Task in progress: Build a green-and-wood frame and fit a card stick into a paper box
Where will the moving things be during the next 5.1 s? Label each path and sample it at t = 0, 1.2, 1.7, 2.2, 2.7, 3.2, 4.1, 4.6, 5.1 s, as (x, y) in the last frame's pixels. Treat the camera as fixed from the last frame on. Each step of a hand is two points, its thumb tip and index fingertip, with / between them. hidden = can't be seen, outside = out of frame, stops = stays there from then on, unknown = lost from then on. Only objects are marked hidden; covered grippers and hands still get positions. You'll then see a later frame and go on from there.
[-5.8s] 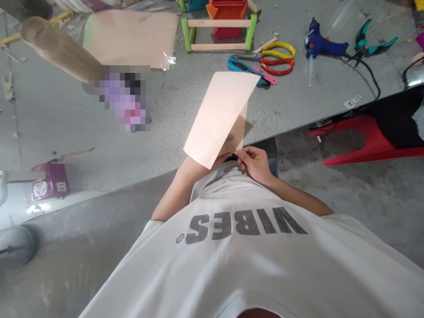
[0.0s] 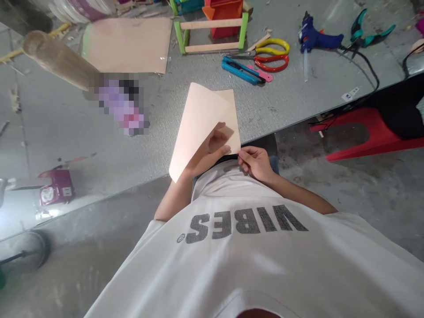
peach card sheet: (204, 124) (184, 117) (185, 116) (189, 119) (190, 119) (194, 119) (195, 124) (227, 104) (258, 101)
right hand: (238, 151)/(237, 157) (231, 149)/(238, 156) (234, 145)/(238, 156) (229, 147)/(236, 155) (232, 146)/(238, 155) (230, 147)/(239, 157) (231, 147)/(241, 156) (228, 154)/(236, 159) (225, 159)/(238, 165)

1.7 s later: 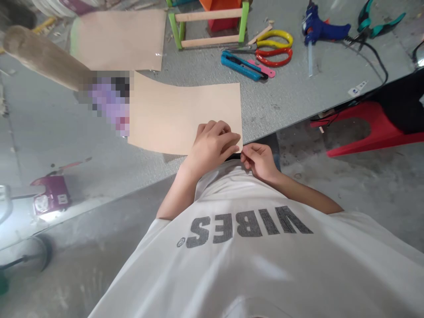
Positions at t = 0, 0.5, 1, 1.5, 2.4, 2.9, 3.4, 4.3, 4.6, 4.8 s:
peach card sheet: (184, 117) (188, 120) (189, 119) (193, 120) (194, 125) (228, 103) (261, 99) (245, 124) (237, 79) (230, 55)
left hand: (234, 145)/(236, 144) (233, 143)/(237, 143) (233, 144)/(237, 143) (235, 144)/(237, 146) (231, 155)/(235, 158) (245, 155)/(234, 163) (238, 157)/(230, 165) (217, 163)/(209, 170) (193, 141)/(188, 146) (184, 131)/(177, 127)
right hand: (237, 146)/(241, 156) (232, 148)/(238, 156) (235, 147)/(240, 156) (232, 149)/(241, 158) (234, 148)/(243, 156) (230, 156)/(239, 160) (227, 161)/(240, 166) (265, 144)/(276, 139) (239, 143)/(237, 136) (226, 130)/(218, 124)

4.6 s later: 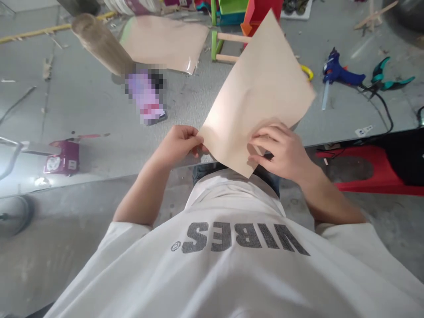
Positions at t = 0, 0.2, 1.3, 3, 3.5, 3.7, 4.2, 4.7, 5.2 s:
peach card sheet: (258, 97) (257, 76) (239, 145) (244, 127) (243, 142) (243, 143) (240, 143) (237, 147) (238, 147)
left hand: (205, 142)/(200, 145) (199, 131)/(194, 126) (191, 103)/(193, 111) (194, 110)/(197, 112) (201, 103)/(200, 113) (202, 104)/(199, 117) (195, 100)/(196, 104) (200, 103)/(200, 107) (199, 101)/(195, 112)
right hand: (246, 153)/(246, 147) (237, 138)/(231, 132) (211, 127)/(213, 132) (202, 106)/(205, 109) (202, 104)/(209, 112) (204, 104)/(207, 111) (199, 98)/(205, 106) (201, 98)/(202, 106) (201, 102)/(202, 107)

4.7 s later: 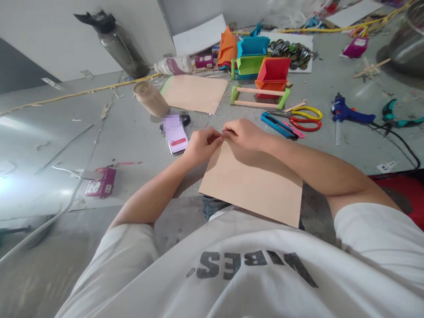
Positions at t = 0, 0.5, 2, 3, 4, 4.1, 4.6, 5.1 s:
peach card sheet: (254, 177) (255, 177) (253, 177) (247, 175) stops

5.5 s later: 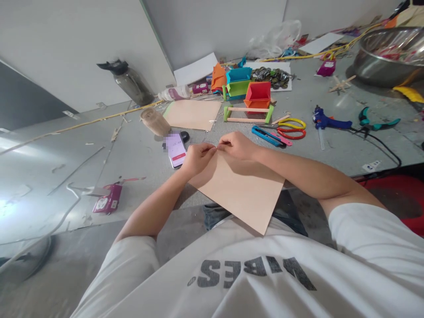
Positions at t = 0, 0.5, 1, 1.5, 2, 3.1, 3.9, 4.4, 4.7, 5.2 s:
peach card sheet: (240, 184) (240, 180) (241, 178) (237, 174) (238, 172) (236, 169) (246, 178) (242, 180) stops
right hand: (217, 148)/(219, 153) (215, 147)/(221, 152) (216, 145)/(222, 149) (219, 142)/(226, 148) (220, 145)/(222, 149) (220, 147)/(221, 151) (232, 148)/(233, 152) (230, 150)/(234, 154) (230, 151)/(232, 154) (231, 151)/(231, 155)

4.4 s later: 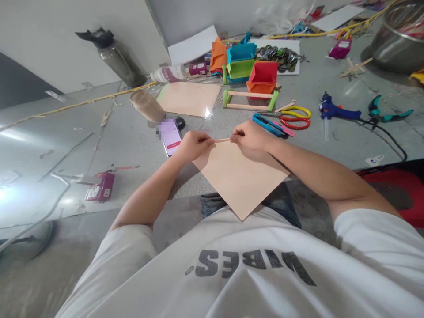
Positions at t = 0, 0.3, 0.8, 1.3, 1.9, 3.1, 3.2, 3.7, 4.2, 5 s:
left hand: (212, 141)/(209, 147) (210, 142)/(211, 145) (211, 143)/(213, 146) (216, 147)/(219, 149) (217, 145)/(220, 148) (213, 143)/(217, 145) stops
right hand: (228, 140)/(233, 144) (229, 141)/(230, 143) (229, 141)/(229, 144) (226, 145)/(225, 148) (224, 144)/(222, 148) (227, 142)/(224, 144) stops

